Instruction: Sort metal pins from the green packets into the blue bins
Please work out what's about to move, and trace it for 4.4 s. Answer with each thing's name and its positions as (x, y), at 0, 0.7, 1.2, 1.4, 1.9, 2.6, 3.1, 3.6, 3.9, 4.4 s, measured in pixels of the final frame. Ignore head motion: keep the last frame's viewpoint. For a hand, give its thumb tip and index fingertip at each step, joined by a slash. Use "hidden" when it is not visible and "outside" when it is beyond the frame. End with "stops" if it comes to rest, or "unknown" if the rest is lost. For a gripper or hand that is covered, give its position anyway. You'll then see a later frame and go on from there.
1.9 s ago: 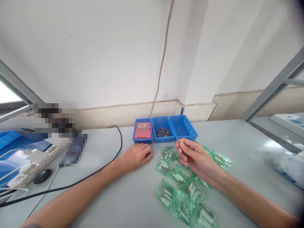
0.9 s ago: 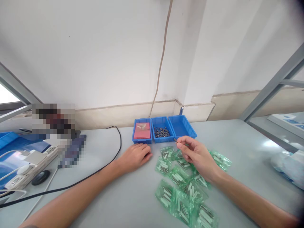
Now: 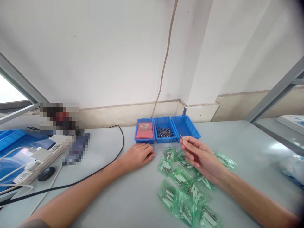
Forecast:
small metal pin: (181, 137) (177, 149) (178, 145) (179, 142) (179, 143) (175, 147) (178, 144) (176, 145) (176, 145) hidden
right hand: (183, 141)/(182, 144) (178, 150)/(177, 152) (179, 147)/(180, 150) (181, 144)/(179, 149) (181, 143)/(179, 147) (179, 147)/(176, 150) (181, 143)/(177, 148) (180, 146)/(173, 142) (181, 149)/(178, 150) (181, 145)/(175, 135)

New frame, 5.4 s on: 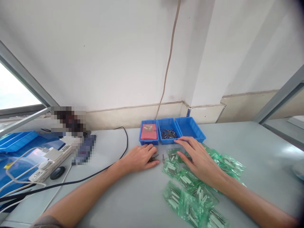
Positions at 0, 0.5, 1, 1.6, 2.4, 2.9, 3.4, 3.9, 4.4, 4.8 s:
small metal pin: (163, 158) (163, 158) (163, 158) (166, 157) (165, 157) (165, 158) (167, 159) (171, 158) (173, 154) (178, 149)
bunch of loose metal pins: (153, 159) (159, 156) (159, 158) (158, 157) (157, 157) (156, 157) (157, 157) (152, 155) (143, 162) (146, 159)
left hand: (158, 162)/(154, 155) (161, 159)/(158, 156) (163, 160)/(162, 158) (162, 158)/(162, 157) (161, 158)/(160, 157) (161, 158)/(160, 157) (161, 157)/(159, 156) (155, 156)/(154, 156) (149, 169)/(150, 157) (152, 160)/(150, 159)
right hand: (180, 152)/(174, 142) (177, 158)/(171, 156) (175, 165)/(170, 164) (176, 163)/(168, 161) (179, 164)/(165, 161) (178, 163)/(166, 161) (176, 161)/(170, 162) (176, 156)/(178, 163) (178, 154)/(178, 160) (181, 151)/(181, 154)

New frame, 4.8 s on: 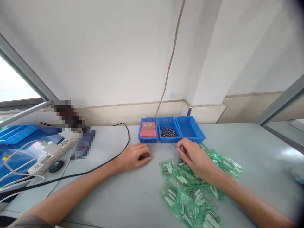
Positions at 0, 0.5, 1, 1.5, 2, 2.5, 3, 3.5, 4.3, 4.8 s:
small metal pin: (177, 148) (178, 147) (176, 148) (176, 143) (177, 144) (177, 143) (181, 140) (182, 139) stops
bunch of loose metal pins: (144, 156) (150, 156) (152, 157) (152, 156) (146, 160) hidden hidden hidden hidden hidden
left hand: (150, 157)/(149, 157) (156, 158)/(153, 158) (159, 159)/(157, 159) (159, 157)/(158, 157) (152, 165)/(146, 156) (156, 155)/(152, 153) stops
right hand: (179, 149)/(180, 152) (179, 148)/(180, 151) (179, 149)/(179, 153) (181, 144)/(176, 144) (182, 144)/(177, 144) (182, 143)/(177, 144) (184, 139)/(181, 142) stops

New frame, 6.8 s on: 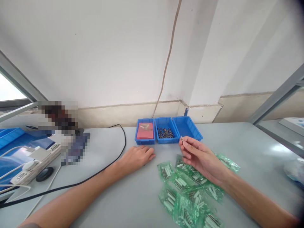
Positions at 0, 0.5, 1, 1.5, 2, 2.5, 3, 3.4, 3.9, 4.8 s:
small metal pin: (181, 139) (176, 145) (169, 132) hidden hidden hidden hidden hidden hidden hidden
small metal pin: hidden hidden hidden hidden (158, 158) (160, 157) (169, 159) (176, 151) (176, 150) (181, 142)
left hand: (154, 155)/(149, 155) (154, 155)/(148, 155) (155, 154)/(151, 154) (154, 154)/(155, 151) (156, 158)/(155, 158) (153, 158)/(156, 159) (155, 156)/(155, 156) (155, 156)/(153, 155) (153, 153)/(148, 153) (155, 156)/(150, 156)
right hand: (183, 142)/(182, 145) (179, 147)/(178, 148) (180, 142)/(175, 134) (171, 161)/(163, 161) (169, 167)/(159, 163) (168, 167)/(157, 162) (172, 156)/(177, 161) (178, 153)/(178, 152) (178, 152)/(177, 150) (184, 142)/(180, 139)

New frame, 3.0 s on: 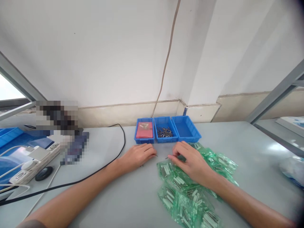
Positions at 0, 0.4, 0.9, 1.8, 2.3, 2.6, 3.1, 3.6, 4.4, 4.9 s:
small metal pin: (168, 158) (176, 150) (175, 149) (180, 141) (180, 142) (180, 144) (181, 142) (183, 140) (182, 138) (180, 140)
left hand: (155, 155)/(154, 155) (155, 154)/(152, 154) (152, 152)/(148, 153) (154, 155)/(150, 155) (153, 153)/(148, 152) (154, 153)/(148, 153) (153, 154)/(149, 153) (153, 154)/(150, 154) (150, 165)/(150, 159) (150, 157)/(149, 157)
right hand: (171, 155)/(176, 160) (177, 152)/(177, 151) (177, 151)/(176, 149) (183, 140)/(179, 138) (181, 141)/(178, 142) (180, 140)/(178, 144) (183, 138)/(179, 144) (184, 137)/(182, 146) (184, 137)/(183, 144) (180, 141)/(181, 145)

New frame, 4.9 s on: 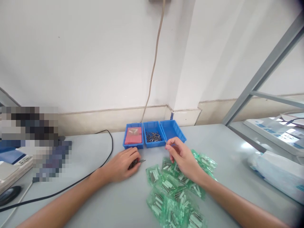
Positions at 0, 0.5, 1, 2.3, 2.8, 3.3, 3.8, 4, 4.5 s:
small metal pin: (143, 161) (142, 161) (143, 161) (148, 162) (150, 163) (160, 159) (161, 154) stops
right hand: (167, 144)/(168, 148) (166, 147)/(164, 152) (166, 146)/(165, 149) (157, 168)/(151, 168) (157, 164)/(154, 166) (163, 156)/(163, 157) (164, 149)/(160, 154) (165, 148)/(160, 154) (164, 152)/(159, 151)

